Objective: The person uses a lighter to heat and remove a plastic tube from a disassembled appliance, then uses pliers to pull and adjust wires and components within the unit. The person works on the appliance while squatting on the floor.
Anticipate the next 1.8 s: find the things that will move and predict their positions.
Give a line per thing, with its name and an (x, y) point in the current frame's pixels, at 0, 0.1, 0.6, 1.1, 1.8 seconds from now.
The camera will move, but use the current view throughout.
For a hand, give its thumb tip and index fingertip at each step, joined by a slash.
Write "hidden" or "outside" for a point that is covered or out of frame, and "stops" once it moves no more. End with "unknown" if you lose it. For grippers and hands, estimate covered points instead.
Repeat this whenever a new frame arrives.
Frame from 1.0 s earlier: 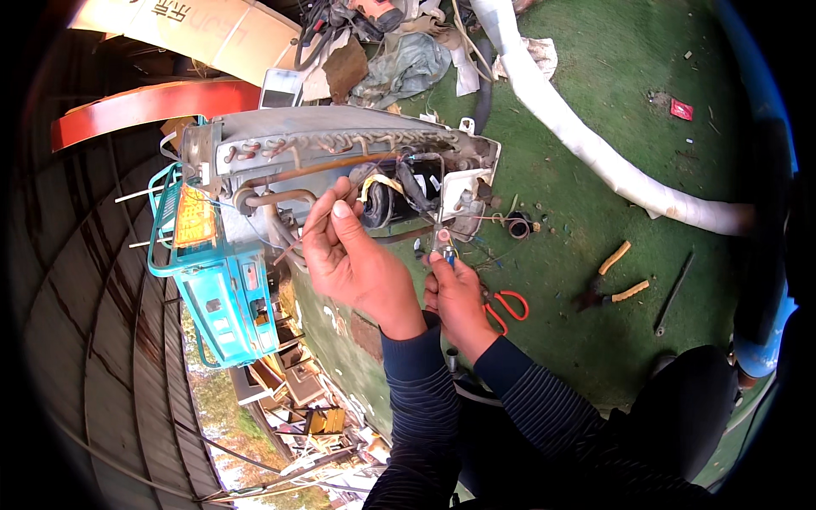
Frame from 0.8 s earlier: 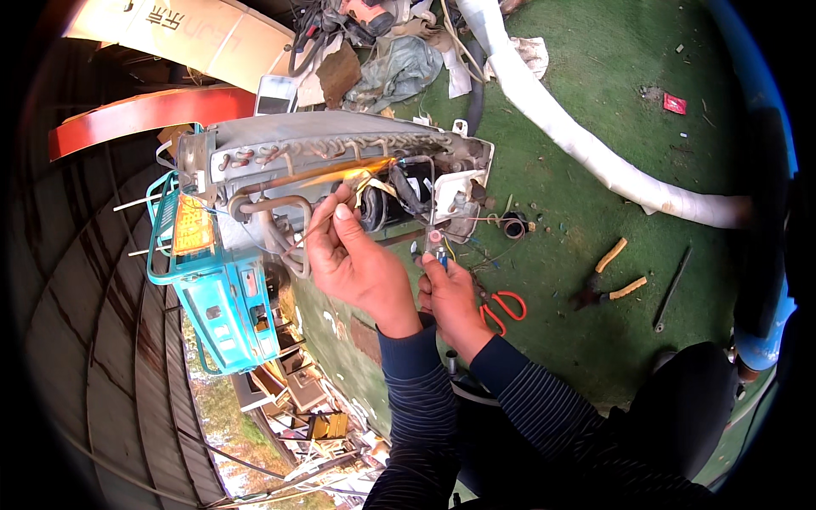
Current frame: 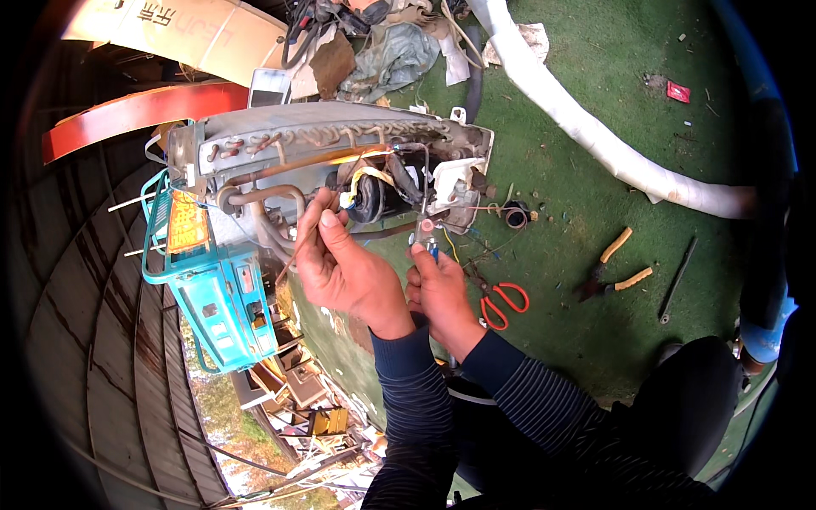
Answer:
thin brazing rod: (309, 233) (308, 235) (310, 170) (322, 162) (323, 163)
left hand: (324, 215)/(317, 203) (326, 217)/(319, 204) (331, 168)/(326, 154) (342, 151)/(342, 141) (341, 156)/(340, 144)
right hand: (414, 245)/(408, 256) (413, 246)/(407, 258) (401, 246)/(398, 261) stops

